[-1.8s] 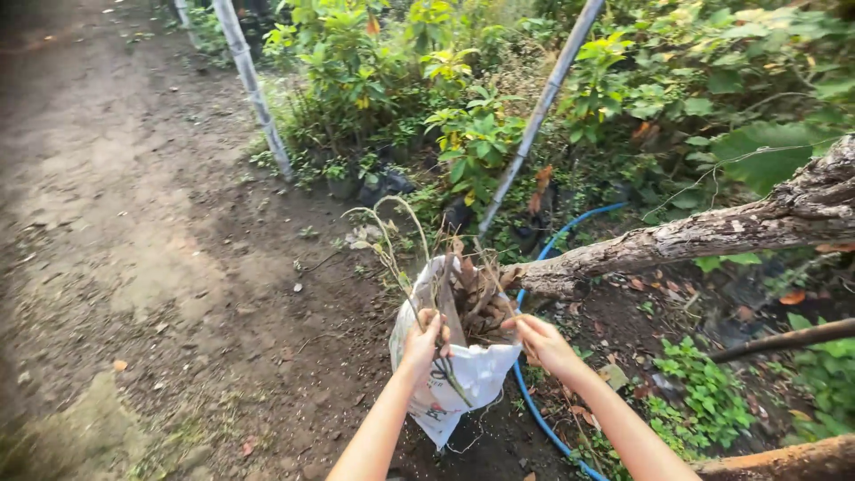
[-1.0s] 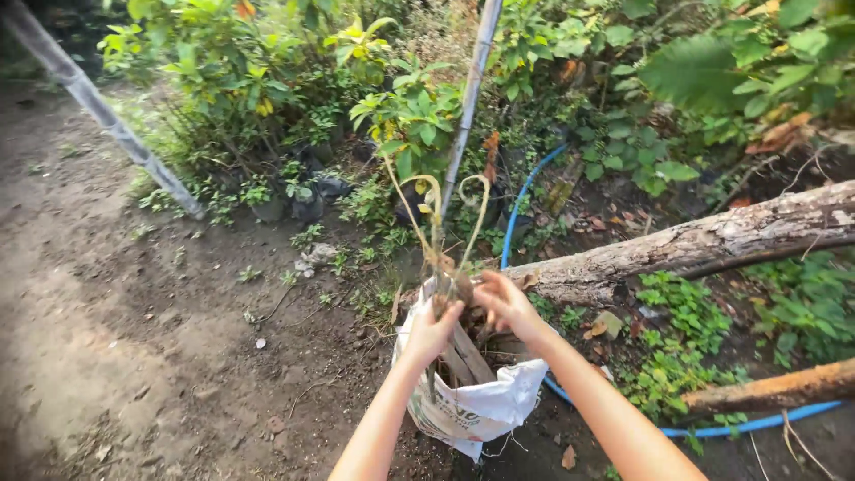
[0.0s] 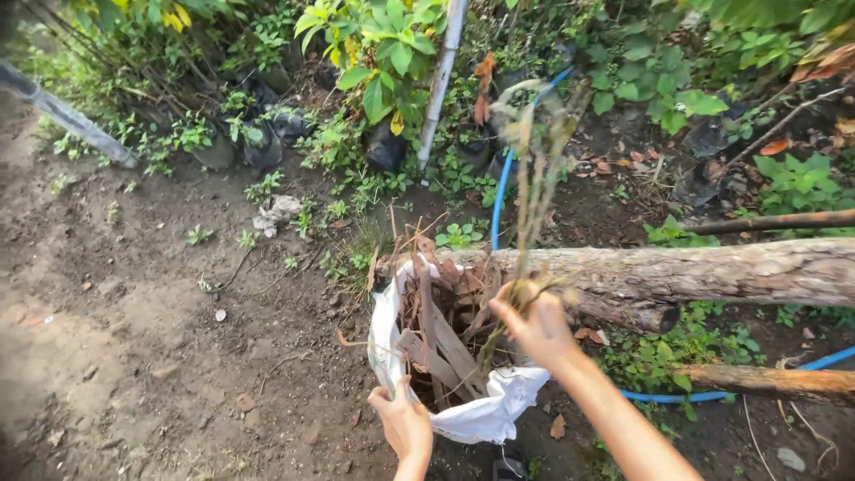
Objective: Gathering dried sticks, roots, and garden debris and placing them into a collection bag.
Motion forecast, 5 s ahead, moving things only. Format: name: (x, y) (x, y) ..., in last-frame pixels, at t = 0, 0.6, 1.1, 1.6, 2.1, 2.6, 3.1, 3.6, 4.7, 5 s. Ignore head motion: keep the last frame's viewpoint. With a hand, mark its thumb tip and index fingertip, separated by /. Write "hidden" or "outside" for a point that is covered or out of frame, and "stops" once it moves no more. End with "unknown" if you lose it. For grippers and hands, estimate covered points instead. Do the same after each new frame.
bunch of curled greenish stems: (524, 261) (440, 344) (438, 343) (413, 348) (460, 363) hidden hidden hidden hidden hidden
white woven sack of debris: (452, 354) (464, 354) (459, 357) (462, 356) (465, 361) (465, 376) (465, 376) hidden hidden hidden
left hand: (414, 408)/(404, 377) (415, 419)/(401, 369) (414, 408)/(399, 367) (419, 418)/(412, 372) (420, 421)/(407, 379) (543, 412)/(542, 389) outside outside outside (809, 475)/(813, 463)
right hand: (493, 304)/(501, 303) (440, 385)/(442, 376) (510, 391)/(498, 352) (414, 362)/(421, 334) (457, 379)/(473, 354) (574, 401)/(584, 385) outside outside outside outside

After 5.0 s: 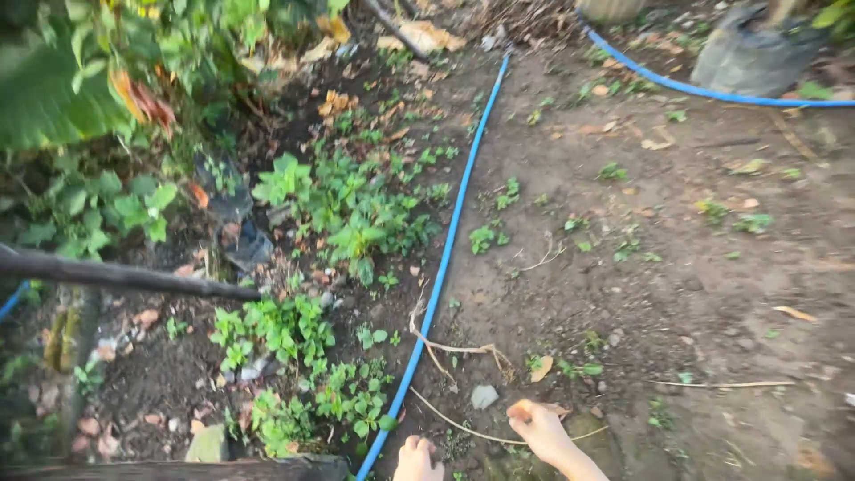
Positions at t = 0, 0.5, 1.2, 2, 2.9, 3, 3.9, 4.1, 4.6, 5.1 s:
forked dried root: (448, 347) (446, 347) (419, 411) (495, 408) (555, 417) (551, 416) (539, 412) (543, 411) (560, 373) (796, 355)
thin curved dried stem: (497, 438) (497, 438) (508, 449) (513, 361) (545, 396) (541, 394) (532, 394) (532, 388) (548, 363) (759, 347)
straight thin dry stick: (724, 385) (724, 385) (724, 385) (724, 385) (724, 385) (724, 385) (694, 380) (669, 383) (620, 385) (768, 325)
left hand: (438, 462)/(432, 443) (435, 432)/(439, 427) (407, 400)/(413, 397) (493, 382)/(488, 390) (551, 399)/(549, 396) (547, 398)/(547, 394) (539, 398)/(541, 394) (540, 390)/(545, 392) (566, 360)/(572, 356) (795, 386)/(798, 391)
right hand: (513, 422)/(512, 413) (451, 378)/(458, 391) (480, 430)/(479, 440) (539, 398)/(540, 393) (630, 406)/(626, 385) (631, 404)/(627, 383) (618, 388)/(616, 376) (611, 369)/(610, 365) (654, 295)/(655, 281) outside

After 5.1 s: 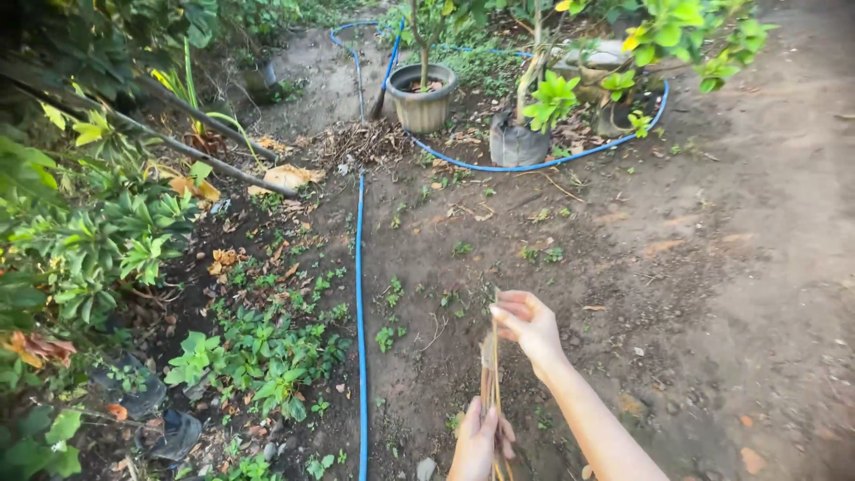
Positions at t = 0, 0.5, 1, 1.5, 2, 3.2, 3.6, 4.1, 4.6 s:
forked dried root: (489, 394) outside outside hidden hidden hidden hidden outside outside
thin curved dried stem: (496, 387) outside outside hidden hidden hidden hidden outside outside
straight thin dry stick: (497, 374) (516, 432) outside outside hidden outside outside outside outside
left hand: (494, 407)/(498, 407) outside outside unknown
right hand: (497, 309)/(502, 295) outside outside unknown

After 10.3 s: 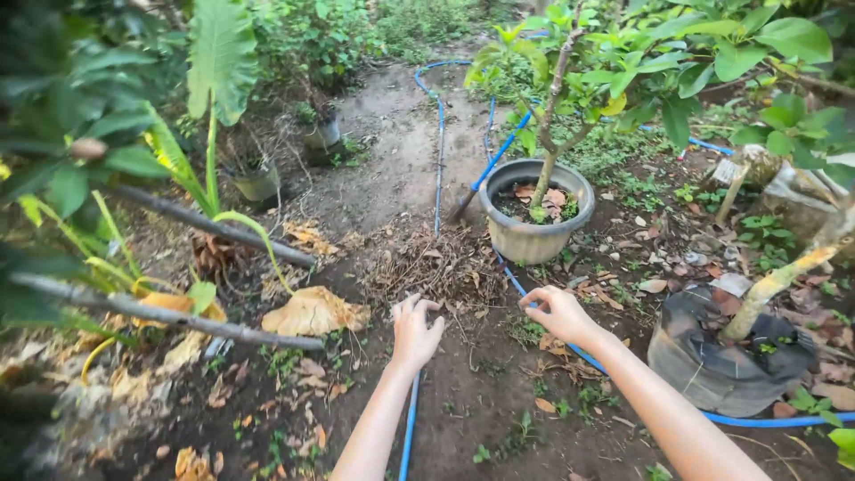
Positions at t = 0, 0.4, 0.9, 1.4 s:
left hand: (441, 320)/(434, 307) (451, 265)/(448, 257) (480, 182)/(478, 177) (479, 170)/(479, 167)
right hand: (527, 313)/(525, 304) (520, 259)/(519, 255) (523, 171)/(523, 169) (511, 175)/(512, 175)

